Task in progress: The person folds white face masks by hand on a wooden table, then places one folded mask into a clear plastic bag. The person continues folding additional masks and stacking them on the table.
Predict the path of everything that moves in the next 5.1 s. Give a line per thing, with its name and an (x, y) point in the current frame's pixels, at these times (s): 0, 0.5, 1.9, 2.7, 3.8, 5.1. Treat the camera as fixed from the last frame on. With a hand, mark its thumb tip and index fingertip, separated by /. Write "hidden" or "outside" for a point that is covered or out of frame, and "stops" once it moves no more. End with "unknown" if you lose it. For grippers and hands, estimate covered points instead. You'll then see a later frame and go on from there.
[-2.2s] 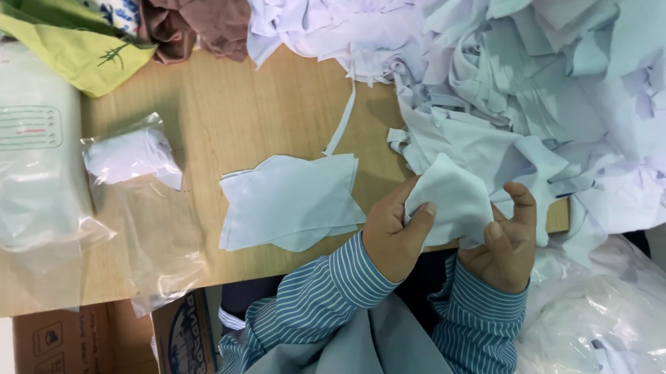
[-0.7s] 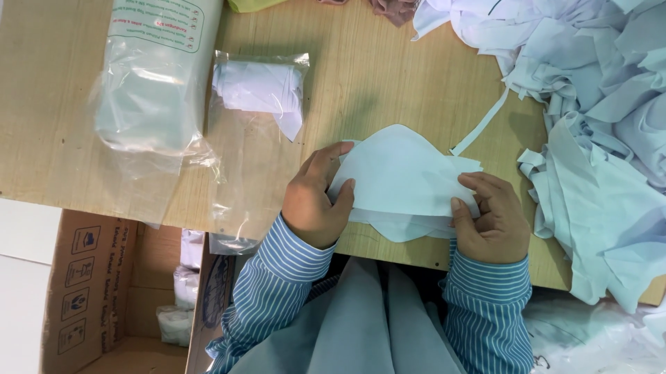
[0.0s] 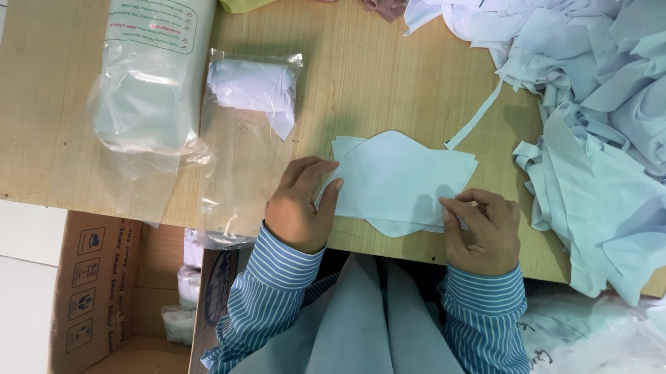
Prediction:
white curved fabric mask piece: (393, 181) (380, 168) (380, 168) (380, 168) (380, 168) hidden
white curved fabric mask piece: hidden hidden outside (647, 237) (523, 194) (396, 172)
left hand: (337, 181)/(333, 165) (474, 214)/(477, 197) outside (644, 178)/outside (483, 157)/(474, 158) (344, 180)/(336, 166)
right hand: (451, 204)/(444, 196) (510, 220)/(504, 210) (653, 262)/(658, 270) (642, 284)/(633, 289) (591, 210)/(608, 202) (456, 190)/(456, 180)

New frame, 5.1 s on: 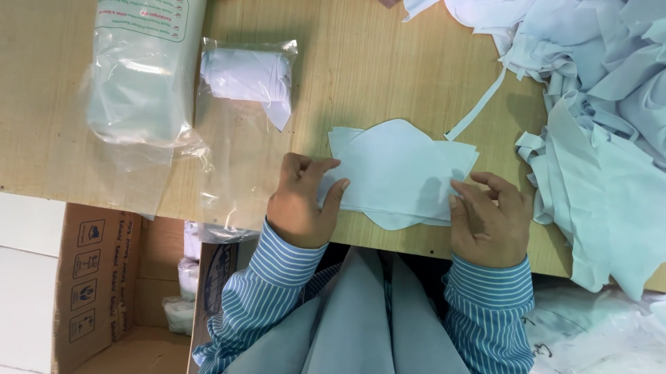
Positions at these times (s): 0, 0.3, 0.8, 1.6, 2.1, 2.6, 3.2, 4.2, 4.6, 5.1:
ragged white fabric offcut: hidden hidden hidden (608, 239) (630, 234) (635, 198) (634, 180) (597, 183) (590, 185) (533, 176)
left hand: (342, 179)/(334, 165) (362, 192)/(364, 191) (492, 225)/(486, 231) (593, 223)/(593, 220) (625, 219)/(601, 205) (596, 142)/(574, 143) (608, 136)/(591, 105) (571, 177)/(569, 176) (618, 195)/(614, 192) (534, 139)/(524, 141)
right hand: (457, 189)/(456, 180) (437, 203)/(428, 195) (591, 224)/(588, 222) (607, 235)/(612, 236) (644, 246)/(655, 255) outside (662, 233)/outside (571, 204)/(626, 190) (554, 202)/(584, 189) (556, 203)/(564, 197)

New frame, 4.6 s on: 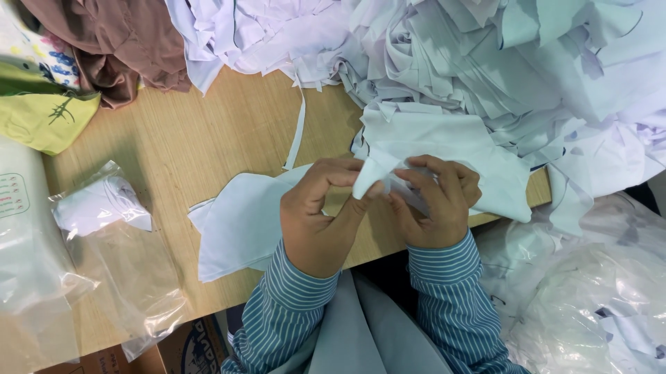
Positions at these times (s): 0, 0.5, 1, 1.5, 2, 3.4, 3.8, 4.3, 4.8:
ragged white fabric offcut: (380, 172) (336, 185) (416, 197) (409, 168) (351, 80) (317, 125) stops
long white fabric panel with dark edge: hidden hidden hidden hidden hidden (461, 154) (412, 143) (398, 164) (427, 165)
left hand: (379, 181)/(372, 182) (281, 174)/(289, 173) (421, 220)/(416, 161) (408, 170)/(409, 153) (384, 100)/(321, 65) (431, 145)/(430, 142) (359, 135)/(374, 130) (357, 132)/(374, 122) (414, 157)/(417, 152)
right hand: (385, 190)/(399, 168) (390, 189)/(395, 180) (421, 199)/(402, 191) (420, 200)/(429, 173) (445, 189)/(459, 173) (506, 184)/(504, 173) (461, 188)/(462, 172) (449, 185)/(455, 165) (434, 183)/(444, 169)

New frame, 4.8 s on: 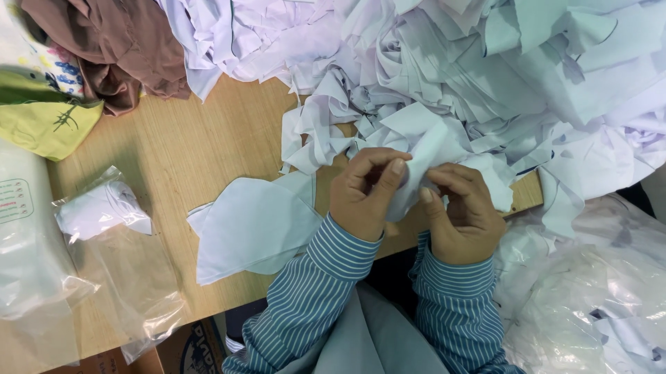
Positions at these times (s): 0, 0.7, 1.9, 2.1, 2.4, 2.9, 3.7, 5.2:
long white fabric panel with dark edge: (416, 168) (393, 171) (404, 195) (394, 199) (366, 175) (348, 213) (329, 223) (272, 223)
long creased white fabric panel: hidden hidden hidden (414, 208) (460, 183) (474, 140) (492, 145) (492, 145)
left hand: (403, 161)/(407, 156) (348, 157)/(362, 158) (394, 166)/(422, 168) (373, 167)/(397, 177) (322, 165)/(323, 151) (315, 194)/(323, 184) (292, 226)/(293, 212) (173, 244)/(143, 219)
right hand: (424, 186)/(433, 172) (424, 185)/(430, 171) (405, 195)/(417, 179) (417, 194)/(423, 191) (504, 169)/(508, 176) (493, 154)/(500, 142) (383, 209)/(389, 211) (344, 191)/(354, 165)

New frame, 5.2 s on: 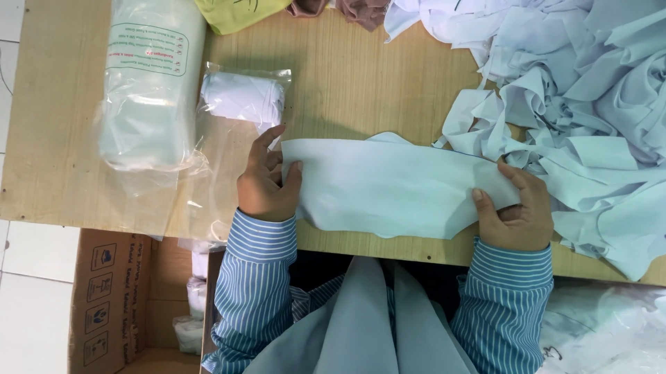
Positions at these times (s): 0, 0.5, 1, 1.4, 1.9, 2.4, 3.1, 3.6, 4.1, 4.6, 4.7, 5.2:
long creased white fabric panel: (614, 203) (614, 203) (614, 203) (614, 203) (614, 203) (614, 203) (627, 231) (629, 250) (535, 199) (459, 183) (469, 188) (450, 181)
left hand: (294, 166)/(277, 129) (312, 212)/(310, 199) (313, 208)/(308, 210) (314, 202)/(304, 218) (383, 207)/(378, 201) (630, 213)/(637, 195) outside outside/(665, 211) (619, 197)/(637, 189) (551, 158)/(558, 153) (545, 153)/(551, 149) (431, 155)/(429, 166)
right hand: (477, 189)/(504, 169) (474, 212)/(477, 205) (436, 223)/(440, 221) (442, 218)/(447, 221) (494, 218)/(494, 215) (609, 214)/(643, 212) outside outside (640, 234)/(656, 218) (607, 200)/(637, 186) (574, 216)/(664, 182) (544, 217)/(542, 200)

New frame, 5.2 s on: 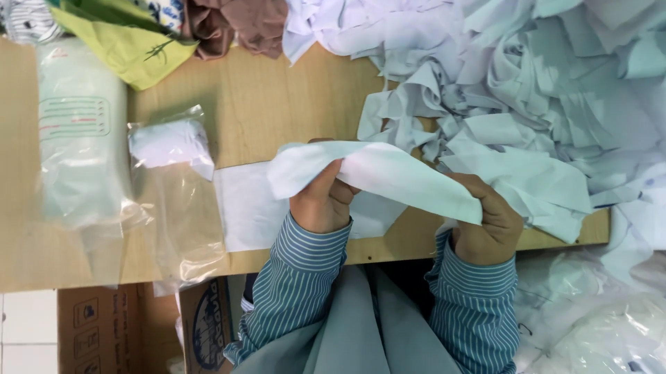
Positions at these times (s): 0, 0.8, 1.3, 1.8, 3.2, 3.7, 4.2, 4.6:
long creased white fabric panel: (380, 177) (333, 195) (330, 195) (325, 197) (317, 200) stops
crumpled white fabric piece: hidden hidden hidden hidden (509, 187) (509, 187) (505, 184) (524, 186)
left hand: (335, 158)/(339, 169) (244, 202)/(243, 202) (238, 205)/(246, 191) (243, 204)/(237, 186) (314, 213)/(307, 193) (321, 216)/(306, 188) (445, 196)/(445, 182) (486, 183)/(486, 177)
right hand: (452, 196)/(450, 180) (405, 209)/(400, 183) (401, 187)/(397, 176) (396, 185)/(393, 174) (436, 177)/(431, 168) (425, 209)/(424, 204) (500, 195)/(535, 187) (503, 201)/(549, 189)

